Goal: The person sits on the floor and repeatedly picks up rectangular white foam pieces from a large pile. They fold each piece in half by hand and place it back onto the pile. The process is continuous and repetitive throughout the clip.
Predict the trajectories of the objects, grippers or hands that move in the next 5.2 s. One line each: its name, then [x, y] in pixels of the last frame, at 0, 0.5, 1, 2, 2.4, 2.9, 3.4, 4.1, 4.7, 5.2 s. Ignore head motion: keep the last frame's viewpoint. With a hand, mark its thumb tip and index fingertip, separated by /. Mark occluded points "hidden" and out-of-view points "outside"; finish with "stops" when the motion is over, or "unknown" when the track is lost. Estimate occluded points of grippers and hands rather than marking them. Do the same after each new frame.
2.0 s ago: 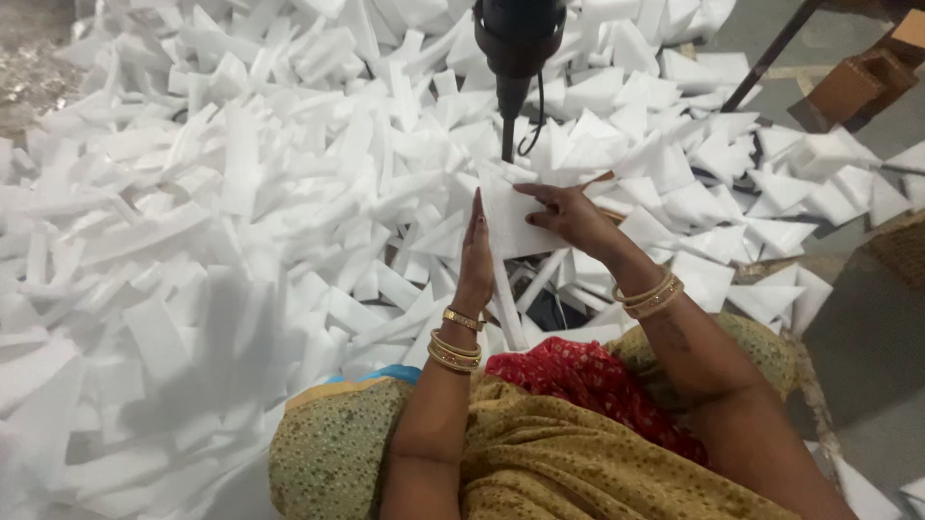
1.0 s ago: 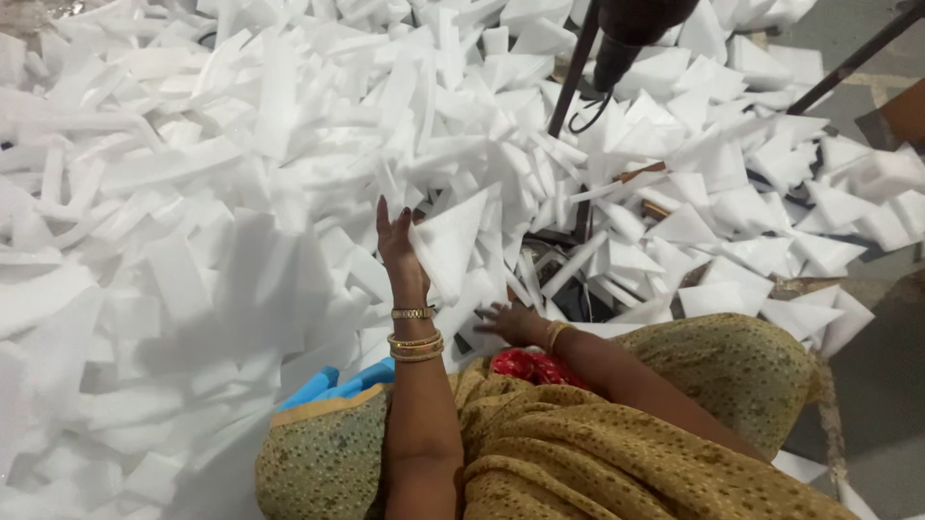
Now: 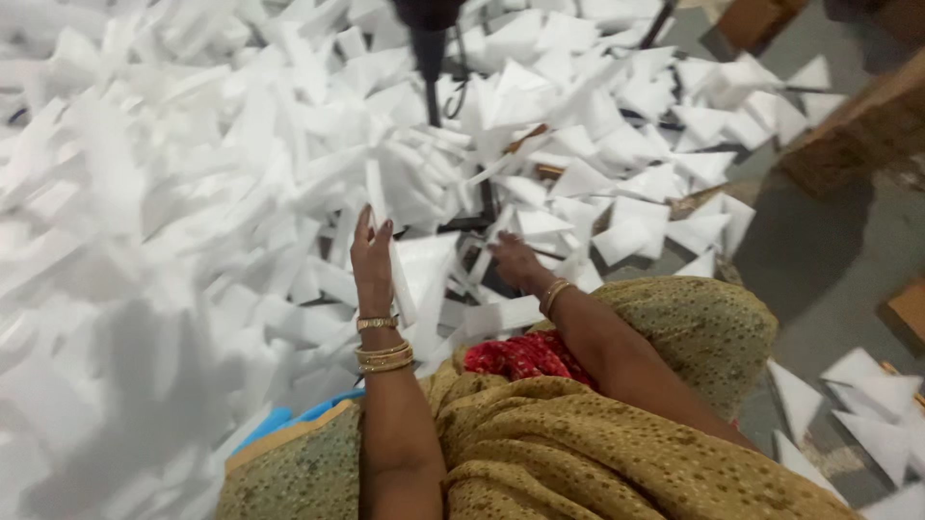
white foam strip: [387, 243] [440, 274] [421, 271] [426, 232] [430, 234] [436, 176] [440, 214] [305, 274] hidden hidden
white foam triangle: [425, 270] [457, 309] [449, 298] [461, 250] [465, 252] [481, 199] [476, 232] [336, 276] hidden hidden
white foam triangle: hidden hidden [520, 238] [449, 187] [452, 188] [461, 125] [457, 161] hidden hidden hidden
left hand: [389, 222]/[366, 206] [451, 265]/[437, 240] [426, 256]/[410, 236] [419, 207]/[402, 171] [423, 211]/[406, 169] [417, 135]/[417, 98] [426, 187]/[408, 145] [302, 257]/[289, 219] [152, 244]/[119, 242] [192, 348]/[156, 330]
right hand: [494, 259]/[484, 239] [525, 221]/[530, 212] [521, 246]/[536, 236] [458, 187]/[444, 155] [460, 190]/[444, 156] [474, 117]/[455, 95] [464, 151]/[447, 128] [449, 188]/[441, 175] [509, 275]/[504, 241] [535, 297]/[512, 265]

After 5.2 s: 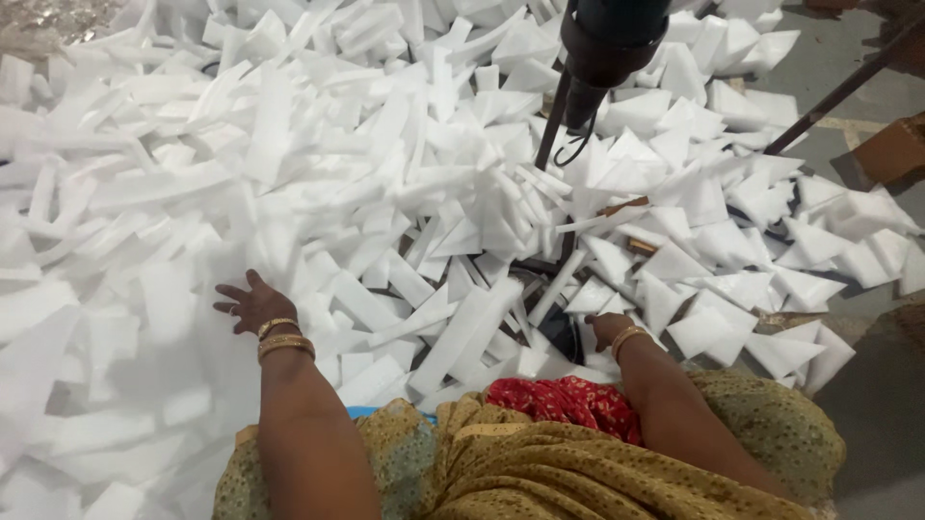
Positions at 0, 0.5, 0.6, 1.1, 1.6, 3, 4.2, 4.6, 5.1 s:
white foam strip: hidden [418, 264] [453, 271] [524, 297] [528, 308] [534, 288] [526, 278] [495, 256] [467, 260]
white foam triangle: [591, 298] [576, 289] [561, 255] [566, 237] [553, 254] [563, 248] [551, 237] [514, 246] [508, 274]
left hand: [274, 301]/[251, 276] [415, 218]/[397, 184] [444, 220]/[437, 192] [520, 222]/[514, 200] [532, 234]/[530, 200] [517, 210]/[528, 188] [508, 197]/[515, 176] [475, 218]/[478, 203] [455, 226]/[450, 210]
right hand: [596, 356]/[580, 318] [579, 279]/[581, 258] [577, 251]/[580, 230] [584, 236]/[581, 212] [565, 249]/[556, 227] [573, 241]/[568, 216] [559, 222]/[553, 201] [532, 246]/[525, 227] [586, 240]/[589, 222]

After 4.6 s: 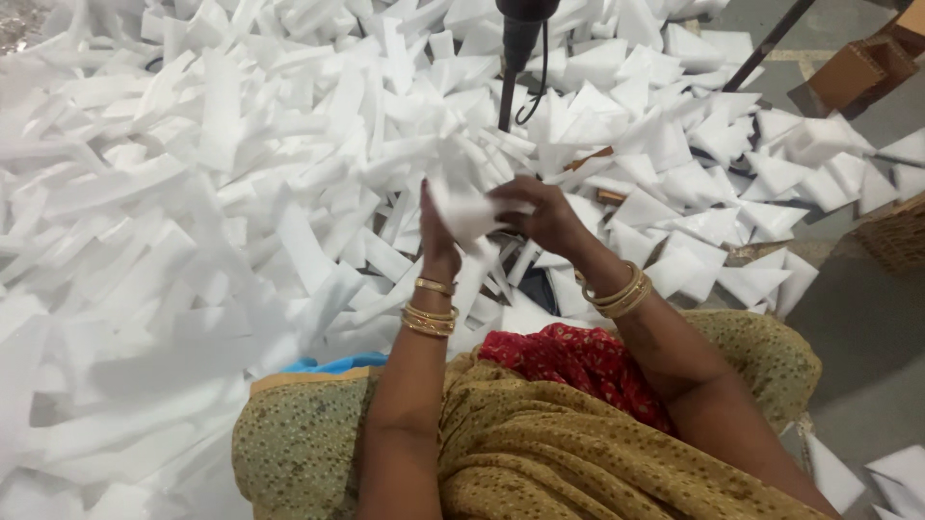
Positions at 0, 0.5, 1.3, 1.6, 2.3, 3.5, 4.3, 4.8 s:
white foam strip: [460, 227] [432, 233] [442, 232] [454, 239] [528, 262] [512, 211] [520, 245] [515, 246]
white foam triangle: [477, 215] [475, 244] [487, 246] [493, 261] [561, 294] [552, 245] [557, 274] [552, 276]
white foam triangle: hidden hidden hidden [564, 216] [572, 229] [546, 175] [554, 208] [548, 212]
left hand: [435, 189]/[437, 173] [415, 199]/[409, 182] [421, 189]/[420, 170] [444, 193]/[440, 176] [531, 210]/[525, 175] [499, 157]/[514, 141] [502, 186]/[504, 157] [509, 189]/[499, 163]
right hand: [495, 214]/[485, 195] [551, 202]/[553, 183] [549, 262]/[537, 250] [573, 208]/[575, 191] [571, 192]/[565, 177] [542, 140]/[534, 127] [538, 162]/[530, 148] [537, 172]/[532, 156]

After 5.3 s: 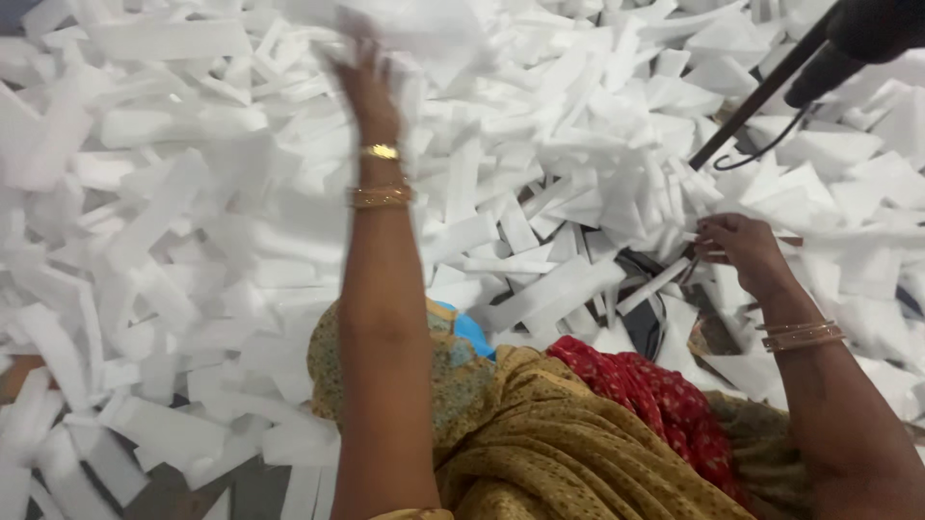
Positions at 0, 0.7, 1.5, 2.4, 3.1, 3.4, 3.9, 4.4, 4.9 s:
white foam strip: hidden [591, 295] [591, 295] [591, 295] [602, 283] [642, 250] [706, 222] [711, 230] [664, 238]
white foam triangle: hidden hidden hidden [699, 314] [695, 274] [713, 273] [720, 264] [721, 246] [703, 233]
left hand: [343, 45]/[324, 42] [524, 241]/[505, 223] [528, 296]/[532, 282] [577, 335]/[581, 292] [576, 335]/[578, 305] [597, 274]/[600, 255] [667, 260]/[665, 231] [670, 259]/[680, 217] [644, 220]/[652, 207]
right hand: [707, 226]/[700, 224] [723, 330]/[729, 322] [661, 392]/[681, 367] [712, 301]/[716, 300] [718, 268]/[715, 269] [734, 266]/[733, 264] [725, 253]/[733, 240] [729, 237]/[747, 214] [719, 256]/[723, 236]

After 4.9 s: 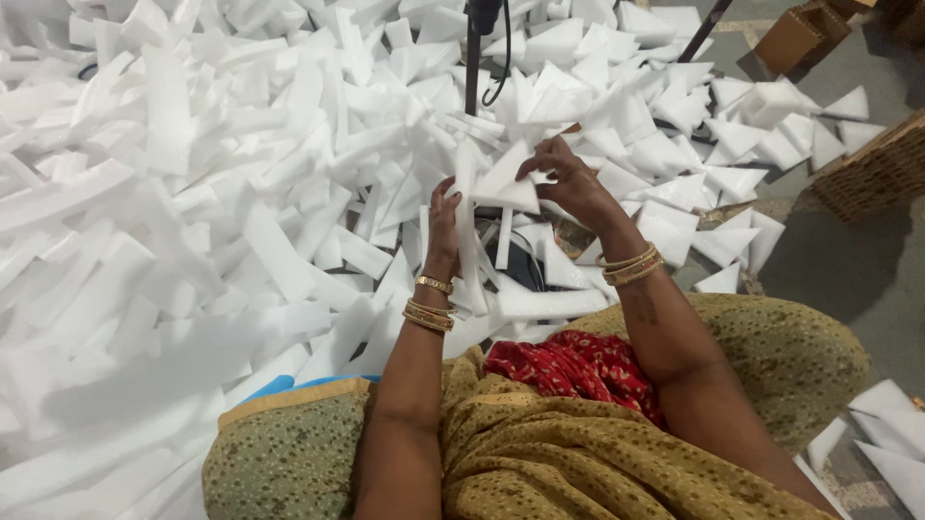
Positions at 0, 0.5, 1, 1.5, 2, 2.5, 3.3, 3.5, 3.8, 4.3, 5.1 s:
white foam strip: [467, 231] [468, 233] [469, 234] [470, 234] [471, 206] [464, 119] [478, 232] [462, 228] [433, 217] [423, 202] [437, 200]
white foam triangle: [507, 183] [504, 194] [500, 195] [500, 199] [501, 185] [490, 96] [504, 182] [480, 182] [459, 219] [465, 223] [473, 226]
flat white foam strip: [556, 305] [556, 305] [556, 305] [556, 305] [556, 305] [556, 305] [556, 305] [556, 305] [556, 305] [556, 305] [532, 277]
left hand: [457, 195]/[457, 178] [463, 199]/[456, 162] [466, 202]/[454, 159] [464, 203]/[454, 166] [455, 171]/[456, 144] [443, 69]/[460, 46] [452, 178]/[446, 145] [435, 173]/[430, 138] [410, 184]/[437, 166] [415, 189]/[399, 169] [429, 180]/[421, 159]
right hand: [530, 195]/[523, 177] [526, 195]/[516, 170] [519, 194]/[504, 167] [518, 201]/[502, 172] [511, 182]/[499, 154] [501, 79]/[485, 54] [506, 176]/[492, 141] [493, 178]/[481, 141] [487, 217]/[472, 215] [511, 294]/[503, 271] [513, 238]/[522, 222]

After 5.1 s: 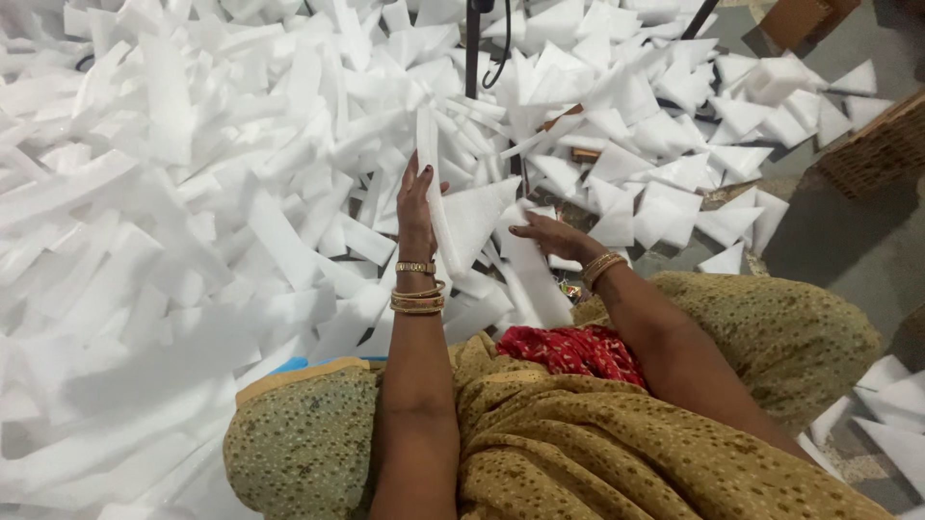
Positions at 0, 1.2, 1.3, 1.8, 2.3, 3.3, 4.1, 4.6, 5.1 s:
white foam strip: [434, 192] [455, 224] [452, 224] [457, 216] [458, 212] [477, 124] [461, 215] [427, 202] hidden
white foam triangle: [474, 217] [483, 252] [480, 251] [492, 238] [491, 237] [518, 148] [499, 230] [466, 236] hidden
white foam triangle: hidden [551, 222] [539, 182] [489, 175] [489, 178] [510, 69] [481, 162] [454, 177] hidden
left hand: [429, 169]/[420, 148] [456, 196]/[451, 181] [454, 194]/[448, 180] [453, 183]/[445, 157] [460, 187]/[446, 151] [458, 60]/[470, 34] [437, 174]/[436, 142] [445, 211]/[419, 177] outside
right hand: [515, 228]/[525, 211] [546, 222]/[552, 202] [555, 183]/[549, 173] [508, 184]/[504, 156] [503, 188]/[490, 150] [525, 64]/[511, 33] [494, 161]/[477, 128] [473, 176]/[460, 147] [473, 181]/[461, 171]

